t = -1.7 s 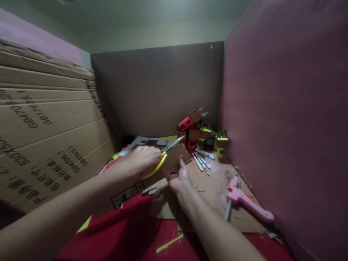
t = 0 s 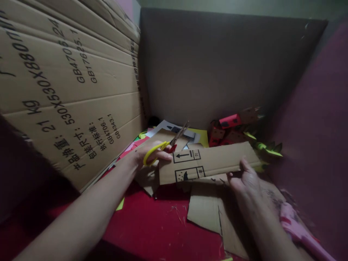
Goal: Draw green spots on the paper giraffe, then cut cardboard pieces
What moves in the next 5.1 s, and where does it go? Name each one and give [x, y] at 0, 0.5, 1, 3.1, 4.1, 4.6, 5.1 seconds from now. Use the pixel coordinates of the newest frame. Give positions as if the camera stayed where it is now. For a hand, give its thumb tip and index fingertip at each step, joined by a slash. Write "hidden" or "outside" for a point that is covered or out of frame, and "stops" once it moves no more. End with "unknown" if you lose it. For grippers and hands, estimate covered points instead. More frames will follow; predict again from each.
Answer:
scissors with red and yellow handles: [167, 146] [167, 145] [167, 144] [167, 145] [168, 150] [172, 154] [158, 158]
long cardboard strip with printed symbols: [208, 162] [208, 162] [187, 142] [186, 142] [186, 137] [201, 123] [196, 139]
short plain cardboard piece: [205, 208] [205, 208] [204, 202] [209, 174] [184, 155] [195, 154] [196, 166]
right hand: [240, 158]/[242, 154] [208, 164]/[206, 164] [204, 200]/[204, 166] [225, 196]/[213, 183] [196, 168]/[195, 157] [193, 159]/[192, 153] [198, 167]/[192, 161]

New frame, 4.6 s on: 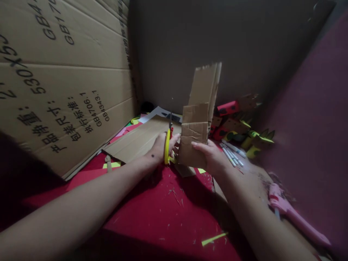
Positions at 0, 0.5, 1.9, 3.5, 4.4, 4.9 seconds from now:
scissors with red and yellow handles: [169, 138] [154, 143] stops
long cardboard strip with printed symbols: [201, 105] [197, 120] [196, 133] [199, 134] [202, 125] [185, 119]
short plain cardboard piece: [194, 136] [196, 146] [196, 148] [199, 148] [200, 142] [188, 152]
left hand: [181, 136]/[179, 141] [167, 133]/[162, 131] [202, 178]/[215, 166] [200, 177]/[214, 158] [199, 177]/[214, 165] [181, 122]/[184, 122]
right hand: [192, 143]/[190, 137] [198, 149]/[191, 144] [202, 138]/[191, 144] [200, 139]/[198, 149] [198, 144]/[195, 148] [190, 155]/[176, 157]

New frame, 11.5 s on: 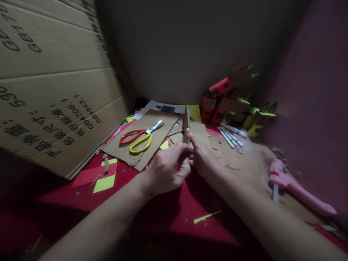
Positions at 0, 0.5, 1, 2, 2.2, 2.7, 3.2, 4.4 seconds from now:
long cardboard strip with printed symbols: [186, 129] [187, 129] [179, 129] stops
left hand: [185, 159]/[194, 153] [186, 157]/[186, 166] [179, 156]/[179, 169] [184, 161]/[183, 171] stops

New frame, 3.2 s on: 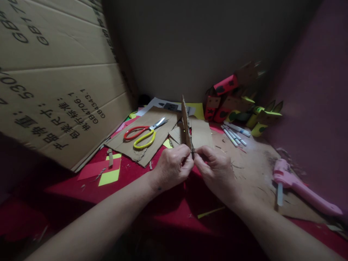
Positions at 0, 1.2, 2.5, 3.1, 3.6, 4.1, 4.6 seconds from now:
left hand: [189, 155]/[187, 166] [189, 155]/[188, 164] [187, 150]/[187, 155] [185, 149]/[183, 157] [187, 150]/[187, 160] stops
right hand: [198, 155]/[194, 161] [198, 154]/[195, 160] [195, 152]/[193, 158] [194, 151]/[192, 157] [193, 149]/[194, 152] [193, 149]/[195, 154] [192, 150]/[194, 155]

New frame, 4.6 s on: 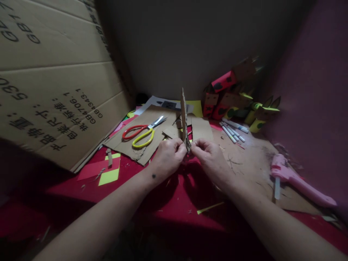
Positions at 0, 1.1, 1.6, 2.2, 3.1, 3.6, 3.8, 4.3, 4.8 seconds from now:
long cardboard strip with printed symbols: [184, 119] [188, 120] [192, 122] [190, 121] [190, 122] [184, 125] [188, 128] [192, 128] [196, 130]
left hand: [185, 146]/[185, 156] [188, 148]/[187, 157] [189, 151]/[196, 150] [191, 152]/[194, 155] [186, 151]/[192, 141] [189, 151]/[192, 144] [189, 151]/[188, 155] [190, 152]/[188, 155] [191, 154]/[190, 159]
right hand: [191, 147]/[193, 153] [193, 151]/[196, 153] [194, 150]/[197, 154] [194, 150]/[195, 154] [193, 151]/[193, 153] [194, 153]/[198, 154] [194, 153]/[200, 156] [196, 154]/[203, 154] [197, 154]/[197, 144]

